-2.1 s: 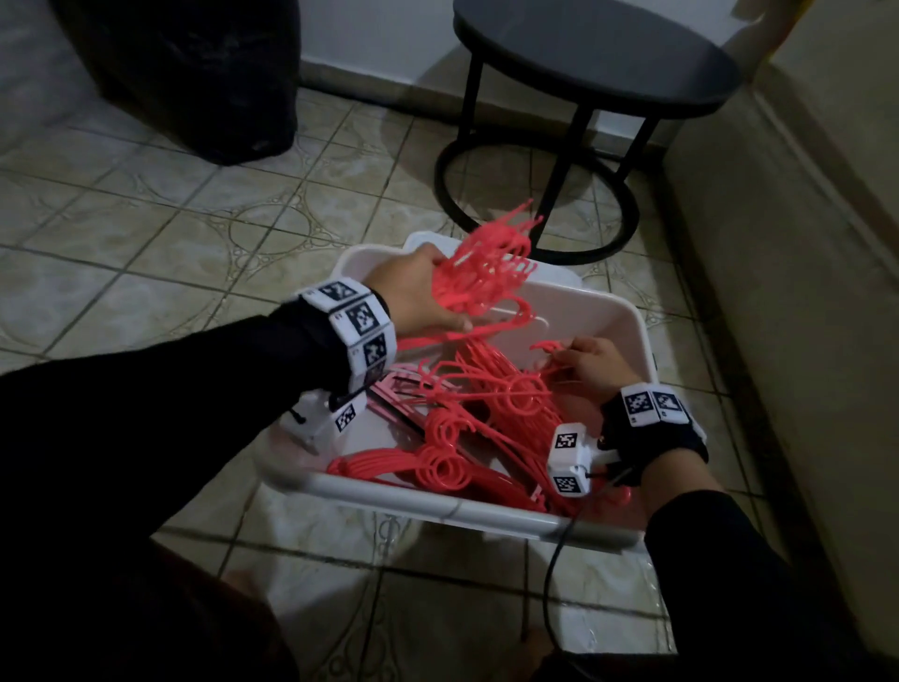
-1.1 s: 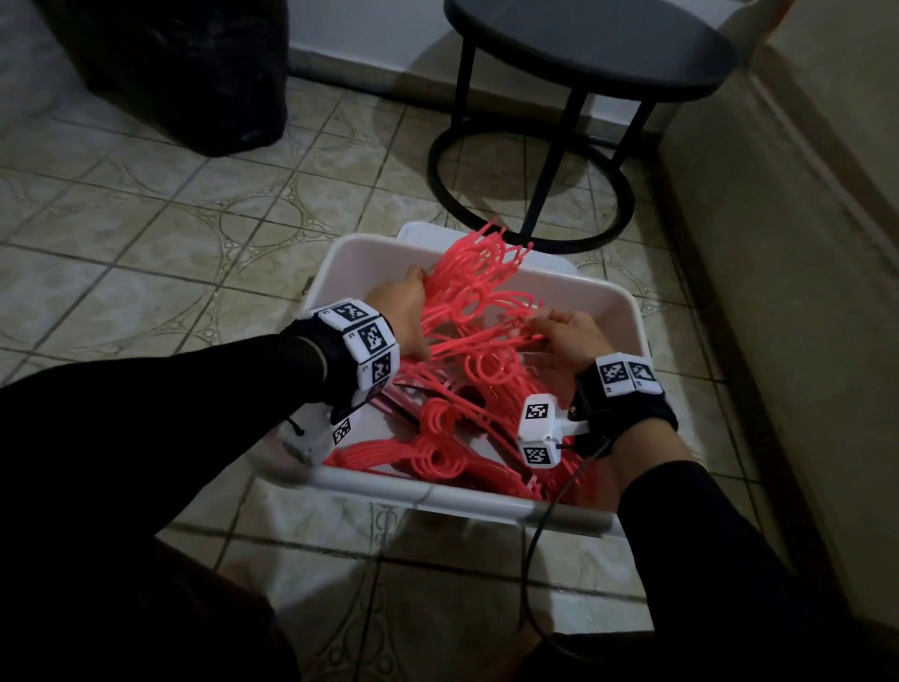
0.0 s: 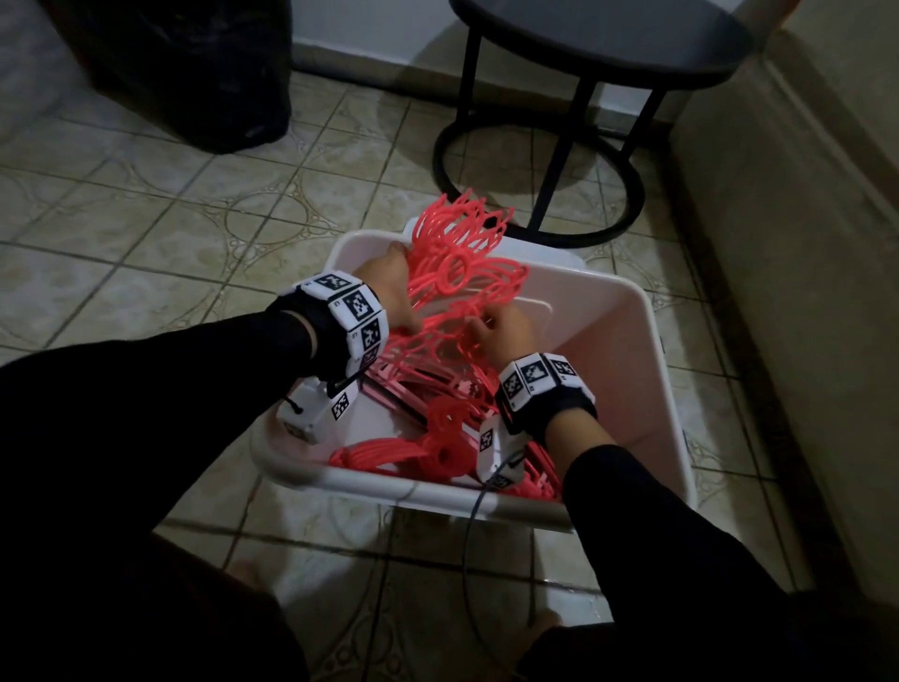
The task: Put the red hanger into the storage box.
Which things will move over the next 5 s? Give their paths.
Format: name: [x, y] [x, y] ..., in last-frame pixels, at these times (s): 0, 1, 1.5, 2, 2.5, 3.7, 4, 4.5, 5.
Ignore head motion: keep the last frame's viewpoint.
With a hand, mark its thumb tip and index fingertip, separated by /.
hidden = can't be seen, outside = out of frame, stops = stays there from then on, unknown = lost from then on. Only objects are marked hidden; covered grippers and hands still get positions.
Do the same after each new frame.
bunch of red hangers: [449, 273] [447, 268] [450, 272] [425, 247] [420, 232] [422, 206] [428, 211] [431, 214] [433, 216]
red plastic hanger: hidden hidden [456, 331] [472, 337] [474, 317] hidden hidden hidden hidden
left hand: [424, 330]/[406, 268] [420, 330]/[407, 273] [415, 330]/[406, 268] [419, 279]/[384, 259] [418, 223]/[383, 242] [417, 228]/[396, 209] [420, 229]/[400, 212] [428, 237]/[405, 217] [430, 241]/[406, 219]
right hand: [470, 315]/[472, 326] [441, 320]/[426, 306] [467, 311]/[459, 311] [500, 333]/[498, 339] [540, 310]/[539, 318] [482, 414]/[517, 409] [467, 408]/[511, 397] [465, 366]/[509, 377] [516, 368]/[530, 388]

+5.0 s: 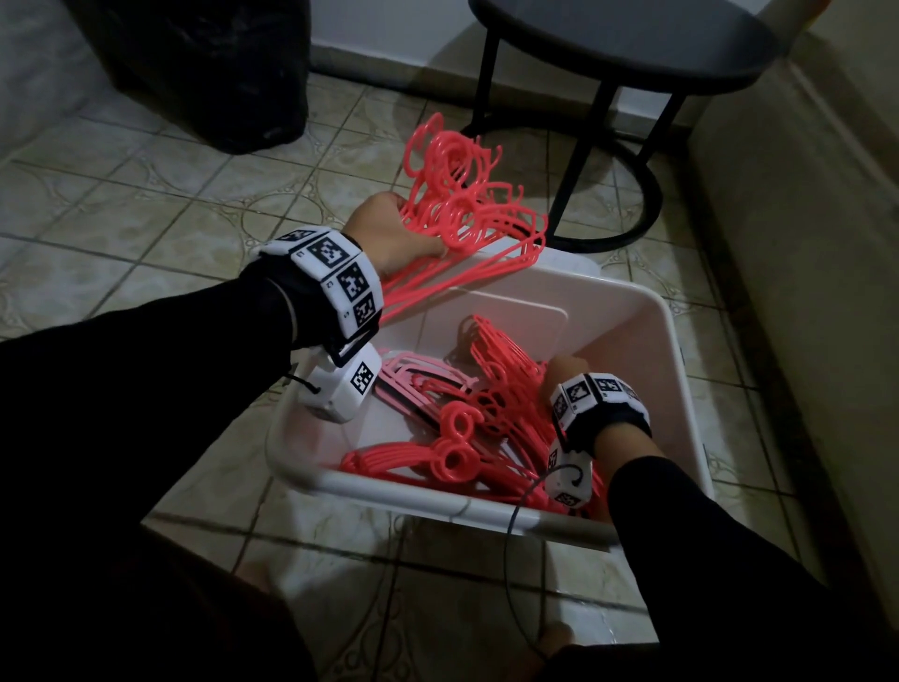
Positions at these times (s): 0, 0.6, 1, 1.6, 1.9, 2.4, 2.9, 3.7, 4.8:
bunch of red hangers: [452, 222] [452, 227] [452, 232] [453, 238] [455, 242] [460, 242] [463, 240] [476, 264] [436, 215]
red plastic hanger: hidden hidden hidden hidden hidden [527, 392] [538, 363] [501, 289] hidden
left hand: [449, 247]/[425, 224] [449, 248]/[429, 224] [450, 255]/[425, 229] [452, 266]/[421, 234] [455, 266]/[422, 234] [457, 270]/[427, 239] [471, 242]/[438, 246] [475, 293]/[464, 262] [440, 234]/[406, 210]
right hand: [531, 375]/[546, 396] [485, 399]/[506, 401] [513, 363]/[508, 363] [526, 350]/[525, 360] [494, 362]/[497, 363] [546, 365]/[548, 366] [564, 301]/[556, 302] [501, 233]/[507, 211] [522, 341]/[522, 347]

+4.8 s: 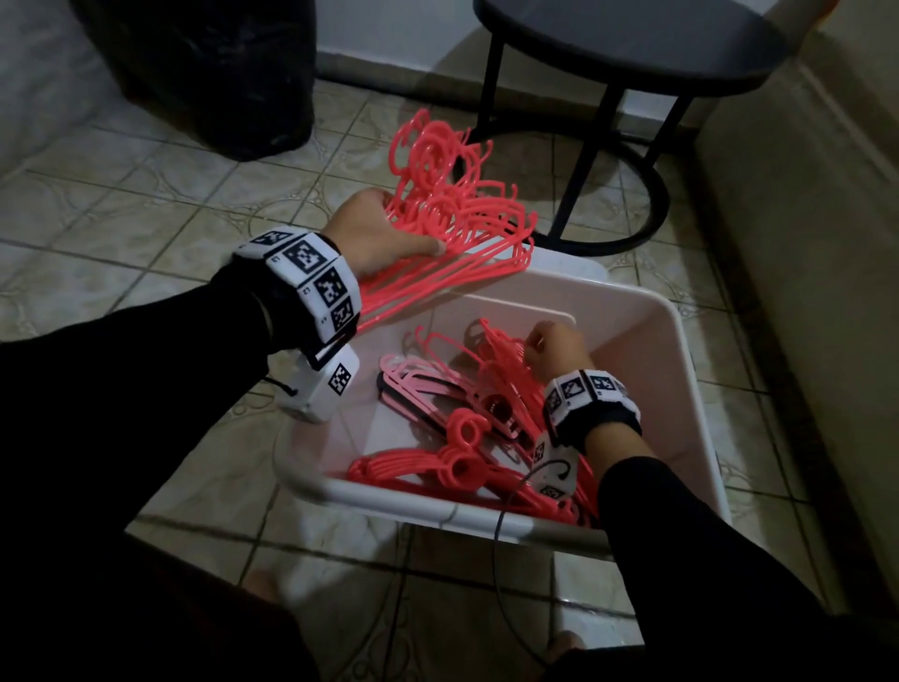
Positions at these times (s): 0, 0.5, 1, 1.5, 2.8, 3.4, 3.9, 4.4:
bunch of red hangers: [442, 222] [469, 240] [519, 312] [512, 302] [523, 307] [484, 288] [477, 275] [482, 295]
red plastic hanger: [485, 363] [498, 328] [529, 336] hidden hidden hidden hidden hidden
left hand: [447, 241]/[413, 217] [484, 209]/[448, 248] [485, 341]/[505, 311] [470, 319]/[496, 281] [500, 282]/[453, 164] [519, 253]/[487, 274] [478, 212]/[472, 272] [439, 220]/[465, 273]
right hand: [530, 347]/[529, 353] [574, 243]/[567, 238] [551, 252]/[561, 222] [545, 330]/[569, 254] [545, 356]/[552, 338] [487, 342]/[503, 316] [466, 325]/[466, 305] [506, 346]/[493, 335]

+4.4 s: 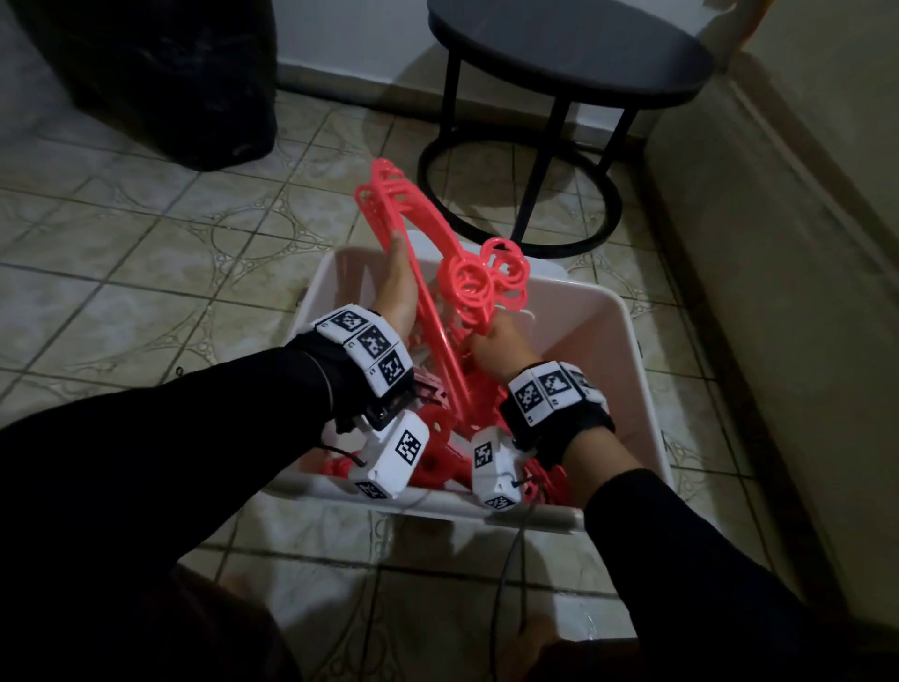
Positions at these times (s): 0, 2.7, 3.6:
bunch of red hangers: [442, 293] [395, 374] [411, 360]
left hand: [397, 222]/[425, 273] [372, 360]/[365, 359] [416, 372]/[409, 364]
right hand: [468, 340]/[454, 331] [444, 327]/[457, 336] [457, 328]/[469, 317]

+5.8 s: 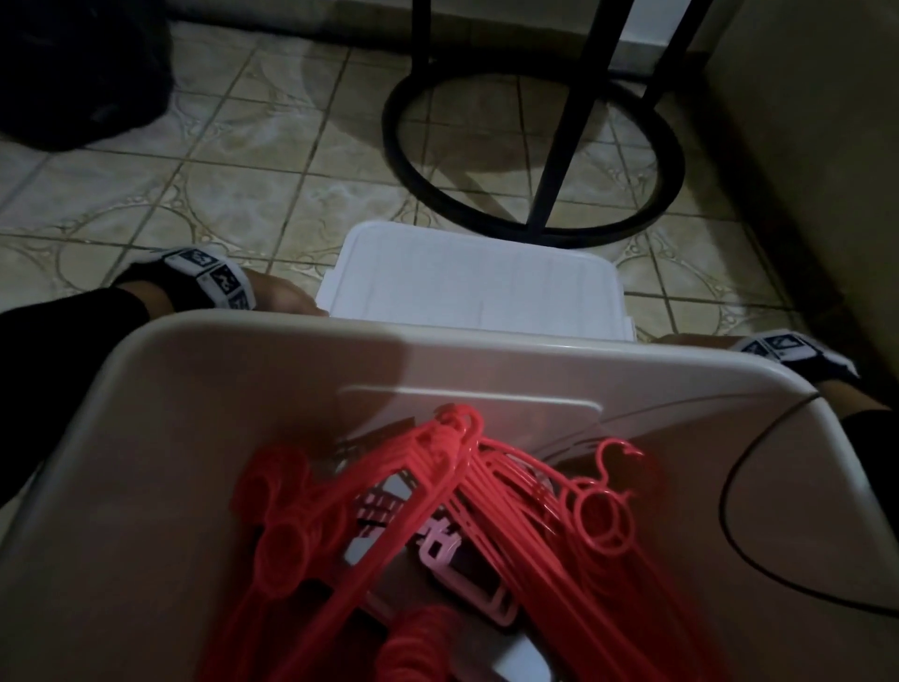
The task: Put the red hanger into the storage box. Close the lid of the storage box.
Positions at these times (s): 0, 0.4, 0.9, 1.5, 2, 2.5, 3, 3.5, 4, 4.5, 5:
white storage box lid: [478, 288] [470, 292] [500, 128] [505, 224] [535, 278] [542, 412] outside [501, 562] [504, 582] [491, 555] [499, 533]

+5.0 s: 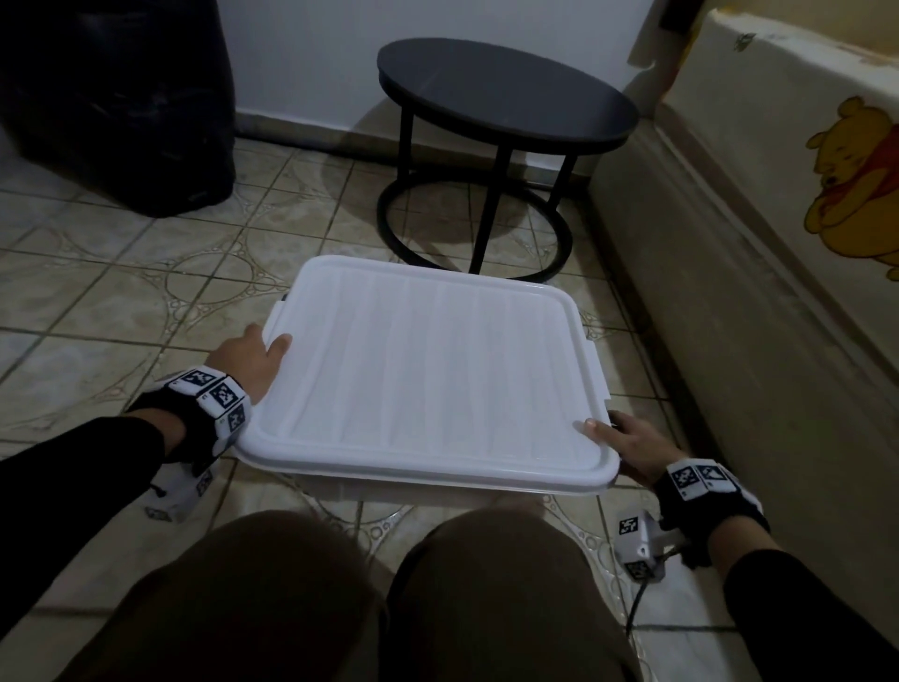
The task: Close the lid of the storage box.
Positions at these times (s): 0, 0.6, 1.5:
left hand: [284, 335]/[255, 347] [280, 338]/[257, 355] [247, 329]/[251, 343]
right hand: [577, 425]/[580, 424] [581, 417]/[589, 424] [604, 384]/[598, 396]

